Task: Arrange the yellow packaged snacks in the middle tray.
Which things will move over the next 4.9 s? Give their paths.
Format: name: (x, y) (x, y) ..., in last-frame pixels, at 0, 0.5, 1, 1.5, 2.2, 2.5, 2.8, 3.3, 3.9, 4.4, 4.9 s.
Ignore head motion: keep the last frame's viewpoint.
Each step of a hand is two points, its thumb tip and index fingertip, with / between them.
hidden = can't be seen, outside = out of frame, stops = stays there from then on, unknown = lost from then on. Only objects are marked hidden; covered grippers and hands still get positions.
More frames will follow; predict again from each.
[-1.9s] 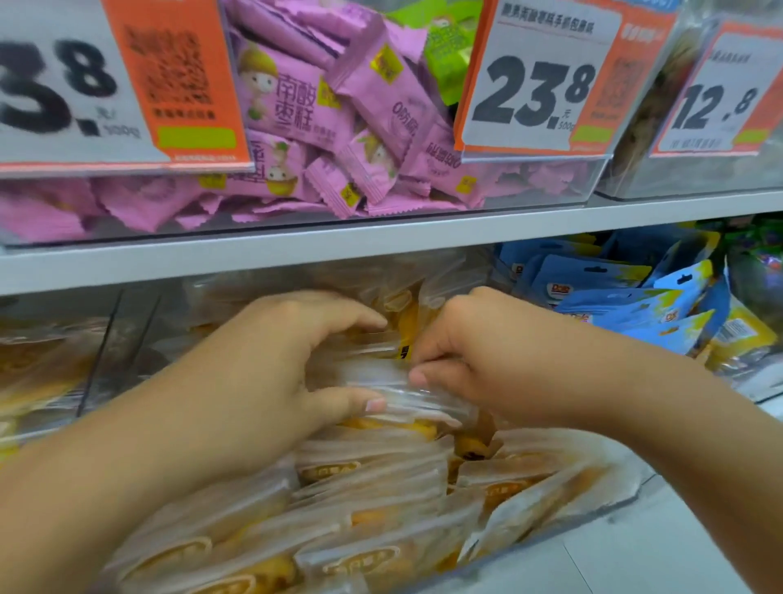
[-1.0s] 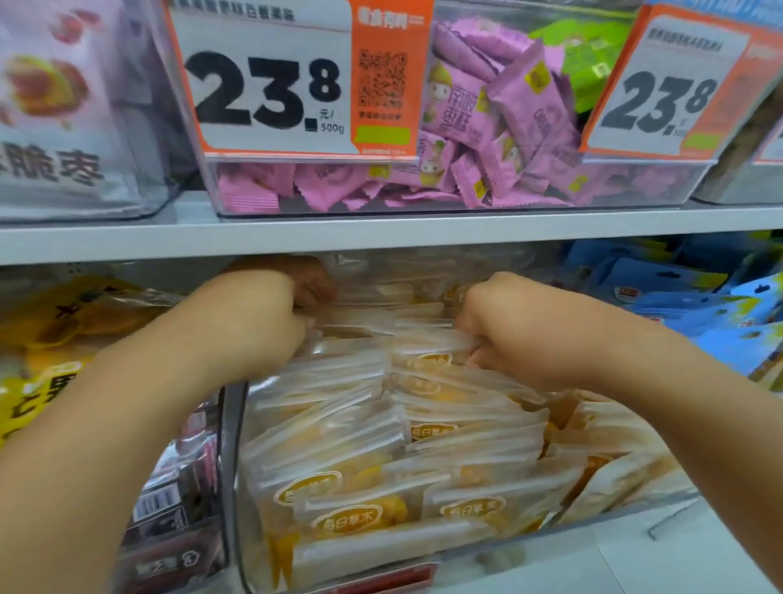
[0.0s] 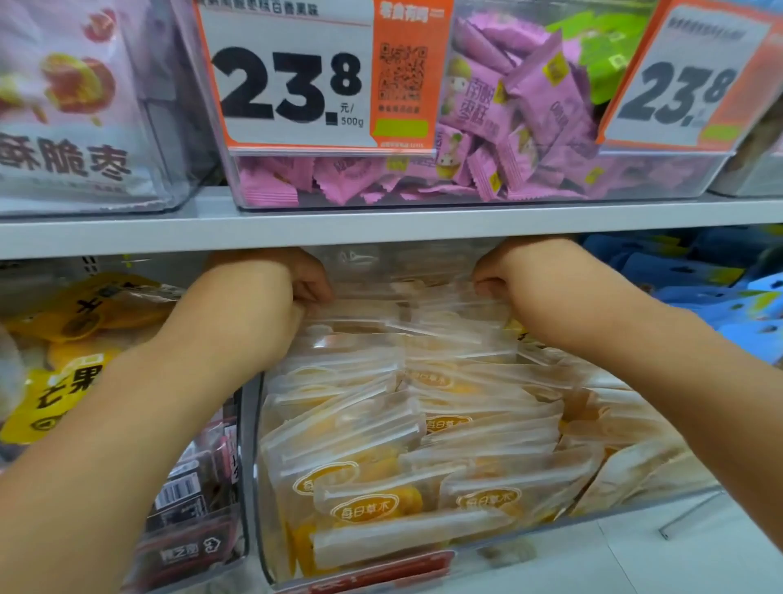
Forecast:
clear pouch of dried mango: hidden hidden hidden (569, 334) (558, 326) (558, 323) (558, 323) (558, 323) (545, 331) (520, 336) (535, 344)
left hand: (302, 298)/(334, 296) (406, 291)/(393, 308) (335, 291)/(339, 298) (525, 313)/(487, 326) (510, 307)/(446, 323) (510, 305)/(425, 330) (513, 306)/(442, 313) (528, 310)/(475, 274) (546, 339)/(518, 324) (565, 342)/(521, 318) (562, 341)/(507, 335)
right hand: (513, 292)/(497, 308) (471, 340)/(458, 343) (470, 325)/(452, 294) (537, 318)/(527, 290) (520, 331)/(490, 300) (544, 249)/(543, 300) (512, 299)/(521, 269) (535, 285)/(551, 292) (576, 320)/(559, 322) (529, 317)/(511, 313) (500, 335)/(495, 322)

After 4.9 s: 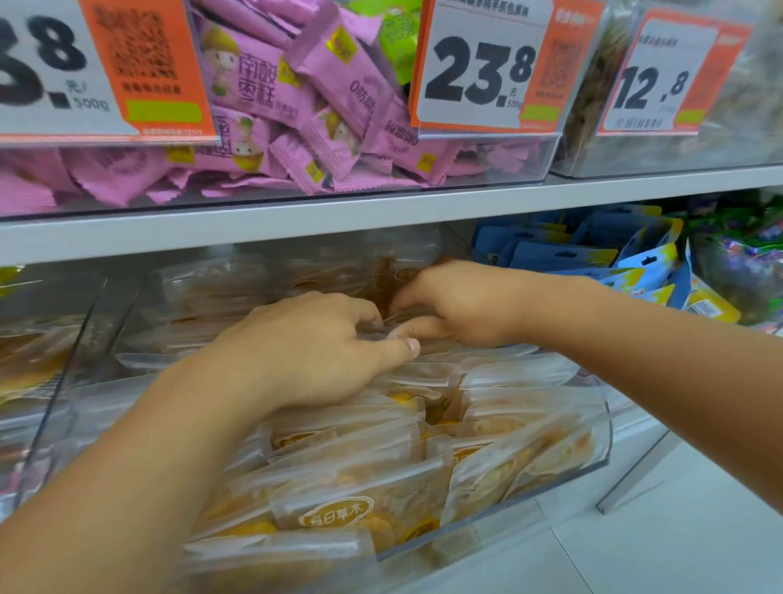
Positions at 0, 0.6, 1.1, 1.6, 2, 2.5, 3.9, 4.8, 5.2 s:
clear pouch of dried mango: (538, 456) (538, 456) (538, 456) (538, 456) (538, 456) (496, 452) (501, 434) (504, 438) (501, 466)
left hand: (430, 337)/(393, 337) (316, 299)/(314, 295) (268, 307)/(296, 293) (330, 292)/(294, 311) (350, 301)/(340, 301) (469, 365)/(432, 363) (409, 386)/(431, 364) (478, 358)/(466, 348) (411, 454)/(348, 399)
right hand: (386, 337)/(389, 324) (400, 338)/(416, 316) (400, 291)/(385, 268) (410, 339)/(428, 334) (425, 276)/(428, 277) (500, 478)/(424, 347) (486, 403)/(477, 356) (471, 448)/(461, 357) (412, 393)/(402, 374)

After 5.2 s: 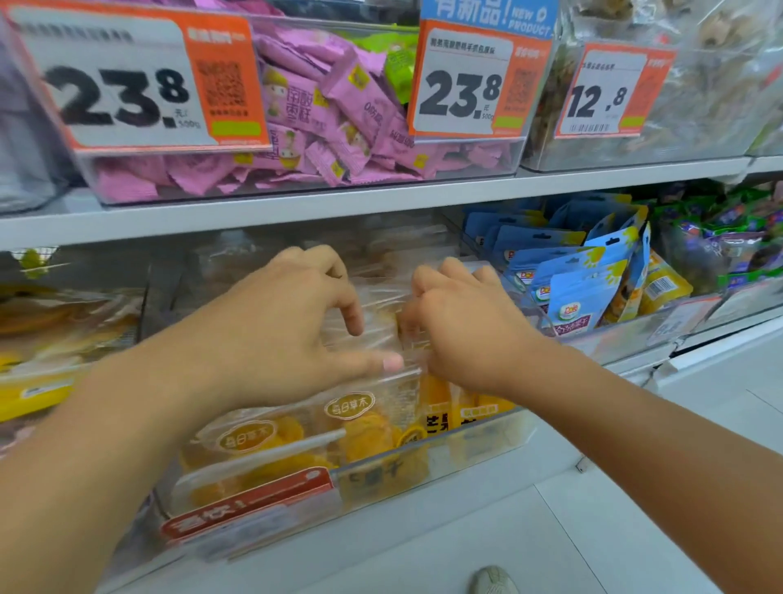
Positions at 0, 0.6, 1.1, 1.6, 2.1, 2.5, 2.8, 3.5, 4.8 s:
clear pouch of dried mango: hidden hidden (338, 317) (331, 317) (366, 325) (369, 320) (368, 338) (368, 338) hidden
clear pouch of dried mango: hidden hidden hidden hidden (318, 325) (345, 297) (360, 297) (340, 319) (359, 316)
left hand: (411, 363)/(363, 340) (371, 408)/(359, 362) (297, 335)/(285, 271) (264, 306)/(241, 337) (248, 301)/(237, 330) (310, 306)/(324, 269) (319, 297)/(316, 303) (332, 286)/(339, 299) (343, 304)/(349, 303)
right hand: (410, 345)/(403, 331) (444, 344)/(439, 347) (381, 295)/(375, 270) (323, 302)/(311, 284) (361, 296)/(367, 296) (402, 307)/(399, 305) (380, 280)/(377, 280) (325, 307)/(337, 310) (321, 274)/(315, 271)

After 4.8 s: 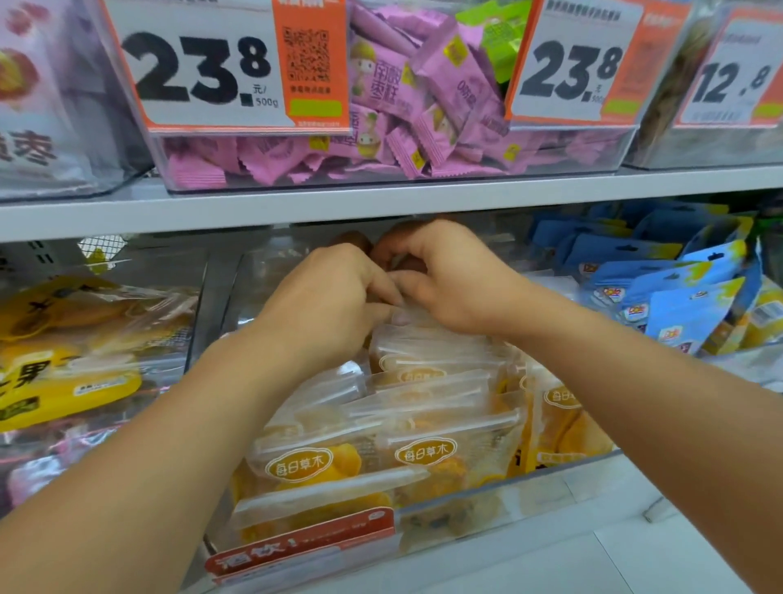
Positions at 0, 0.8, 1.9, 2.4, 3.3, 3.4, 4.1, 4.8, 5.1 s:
left hand: (405, 314)/(413, 313) (400, 317)/(363, 303) (363, 305)/(344, 320) (389, 290)/(390, 305) (307, 290)/(312, 292) (298, 291)/(296, 298) (274, 298)/(289, 292) (322, 296)/(306, 326) (384, 280)/(377, 290)
right hand: (382, 279)/(375, 277) (383, 306)/(374, 307) (415, 313)/(413, 293) (391, 323)/(406, 315) (357, 274)/(350, 276) (363, 272)/(365, 273) (366, 300)/(364, 271) (368, 294)/(364, 274) (399, 266)/(388, 242)

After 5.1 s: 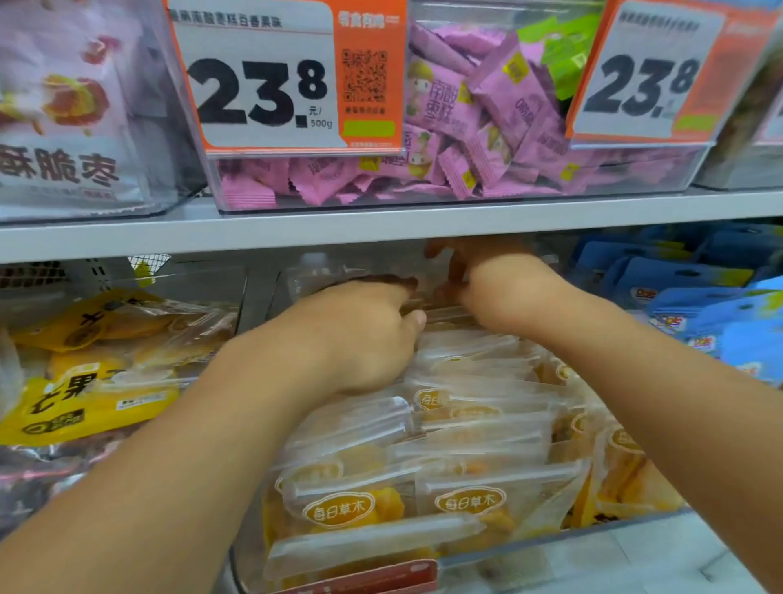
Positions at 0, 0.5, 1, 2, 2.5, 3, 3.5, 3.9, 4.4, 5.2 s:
clear pouch of dried mango: hidden hidden hidden hidden hidden hidden (302, 376) (302, 371) (293, 394) (293, 394)
left hand: (425, 303)/(415, 311) (406, 300)/(391, 318) (411, 312)/(393, 330) (402, 300)/(365, 346) (362, 325)/(367, 318) (396, 297)/(394, 318) (338, 339)/(336, 363) (329, 333)/(323, 356) (325, 346)/(338, 304) (312, 339)/(316, 363)
right hand: (438, 287)/(426, 262) (427, 306)/(419, 300) (443, 311)/(438, 283) (460, 320)/(449, 301) (432, 325)/(436, 289) (447, 293)/(446, 290) (432, 326)/(453, 332) (384, 359)/(365, 326) (386, 345)/(383, 347) (362, 337)/(349, 324)

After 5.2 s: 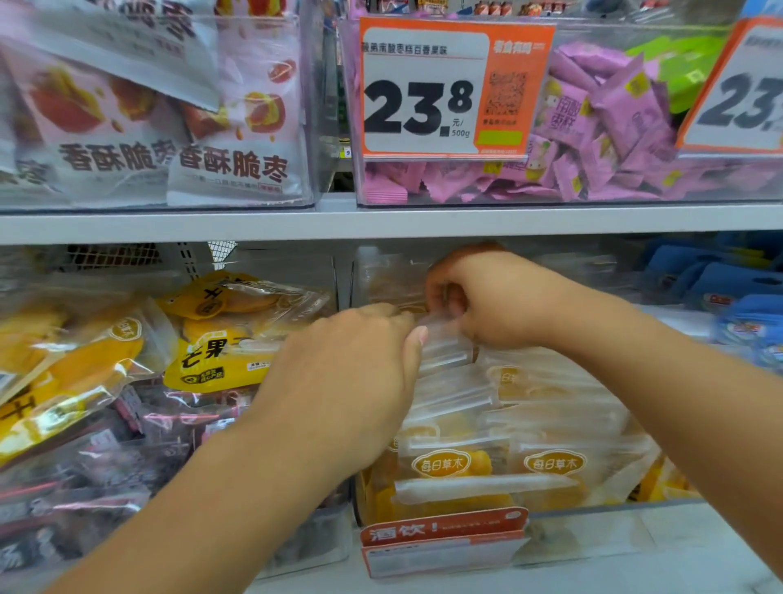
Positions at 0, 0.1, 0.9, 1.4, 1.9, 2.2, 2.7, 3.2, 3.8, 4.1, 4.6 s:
clear pouch of dried mango: (440, 355) (440, 355) (440, 355) (440, 355) (440, 355) (440, 355) (423, 384) (425, 366) (422, 358) (425, 352) (446, 385)
left hand: (429, 318)/(419, 342) (422, 324)/(416, 274) (416, 313)/(404, 335) (432, 303)/(432, 275) (442, 325)/(422, 276) (437, 341)/(420, 349) (407, 351)/(404, 355) (414, 352)/(378, 359) (398, 341)/(383, 338) (406, 346)/(418, 286) (526, 481)/(468, 390)
right hand: (448, 324)/(437, 311) (434, 315)/(445, 301) (446, 312)/(435, 318) (438, 329)/(446, 334) (447, 340)/(481, 350) (461, 339)/(455, 308) (443, 352)/(448, 348) (444, 322)/(446, 326) (450, 334)/(458, 349) (450, 339)/(466, 373) (450, 414)/(487, 409)

